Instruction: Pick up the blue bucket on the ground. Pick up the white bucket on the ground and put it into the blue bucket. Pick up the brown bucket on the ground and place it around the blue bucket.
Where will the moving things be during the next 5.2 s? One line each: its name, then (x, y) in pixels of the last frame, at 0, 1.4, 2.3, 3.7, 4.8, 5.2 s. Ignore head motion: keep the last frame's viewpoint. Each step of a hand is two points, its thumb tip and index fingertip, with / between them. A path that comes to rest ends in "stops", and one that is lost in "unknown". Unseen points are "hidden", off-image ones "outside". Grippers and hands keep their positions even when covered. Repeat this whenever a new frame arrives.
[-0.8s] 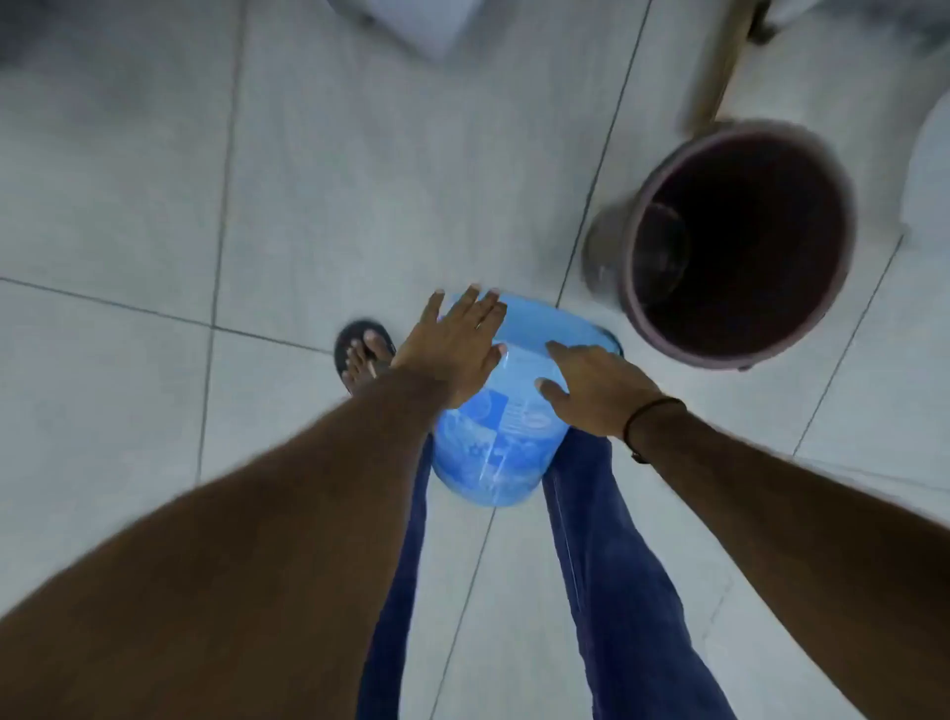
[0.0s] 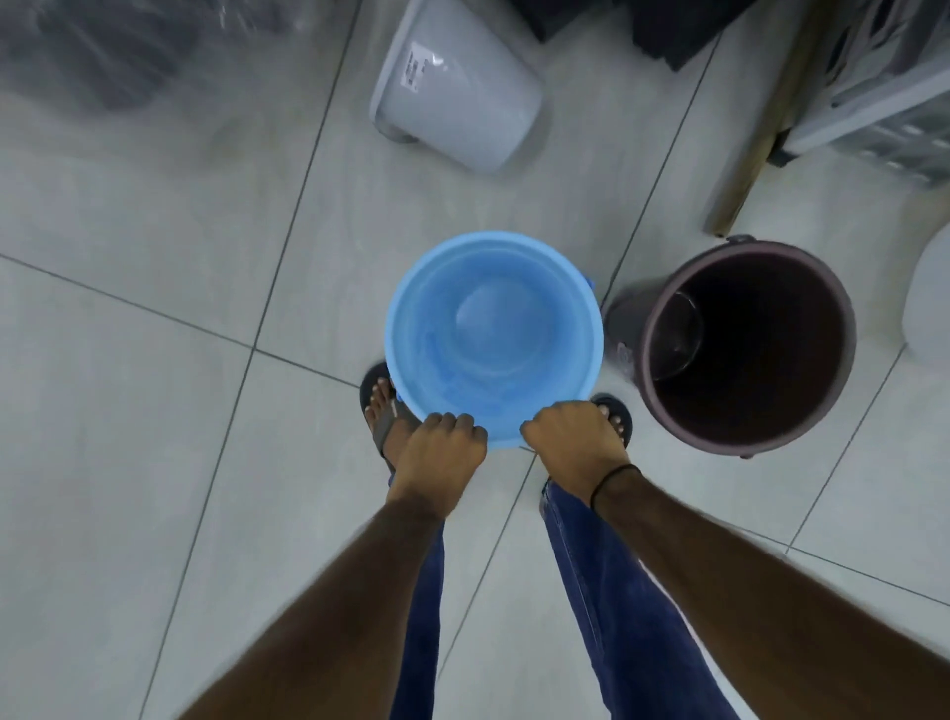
blue plastic bucket: (494, 338) (516, 347) (516, 347) (516, 347) (588, 312) outside
small white bucket: (457, 86) (410, 22) (432, 124) (512, 363) (656, 342) outside
left hand: (431, 474)/(453, 470) (391, 86)/(398, 90) (372, 154)/(335, 142) (434, 396)/(398, 369) (429, 410)/(374, 332) outside
right hand: (564, 439)/(552, 448) (450, 6)/(441, 34) (494, 132)/(520, 120) (595, 398)/(597, 368) (824, 440)/(832, 403) outside

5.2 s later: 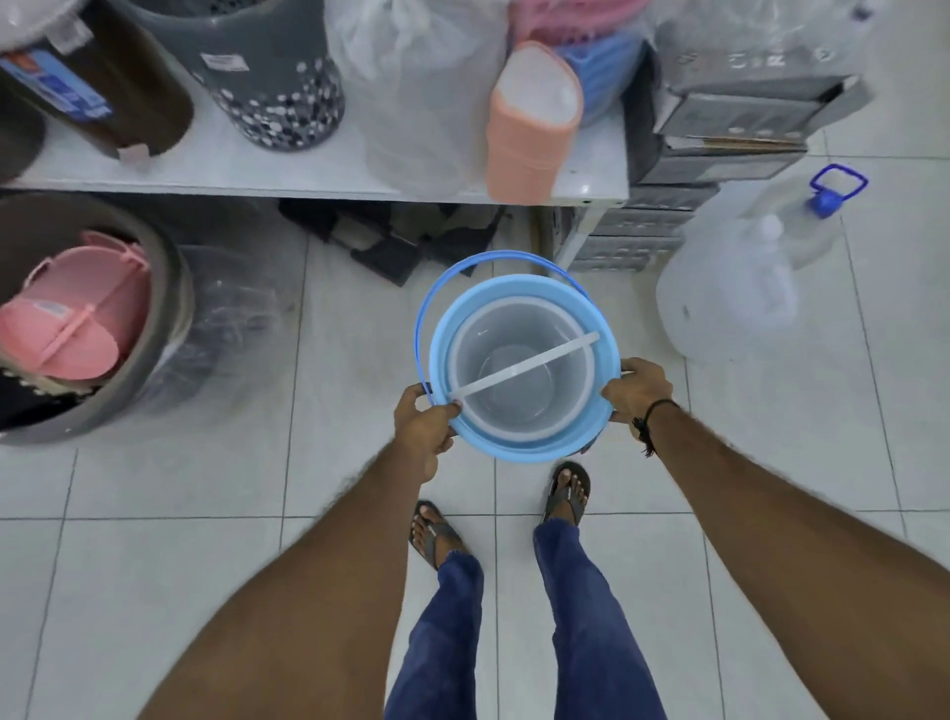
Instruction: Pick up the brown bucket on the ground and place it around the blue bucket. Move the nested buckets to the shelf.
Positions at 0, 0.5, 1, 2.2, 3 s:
blue plastic bucket: (524, 367) (560, 398) (549, 402) (143, 254) outside
small white bucket: (521, 370) (560, 392) (549, 396) (87, 267) outside
dark brown bucket: (549, 394) (549, 394) (549, 394) (195, 321) outside
left hand: (461, 408)/(442, 389) (522, 419)/(498, 406) (518, 426)/(500, 415) outside outside
right hand: (608, 394)/(602, 375) (619, 411)/(619, 397) (591, 419)/(593, 420) (243, 262)/(290, 260) outside

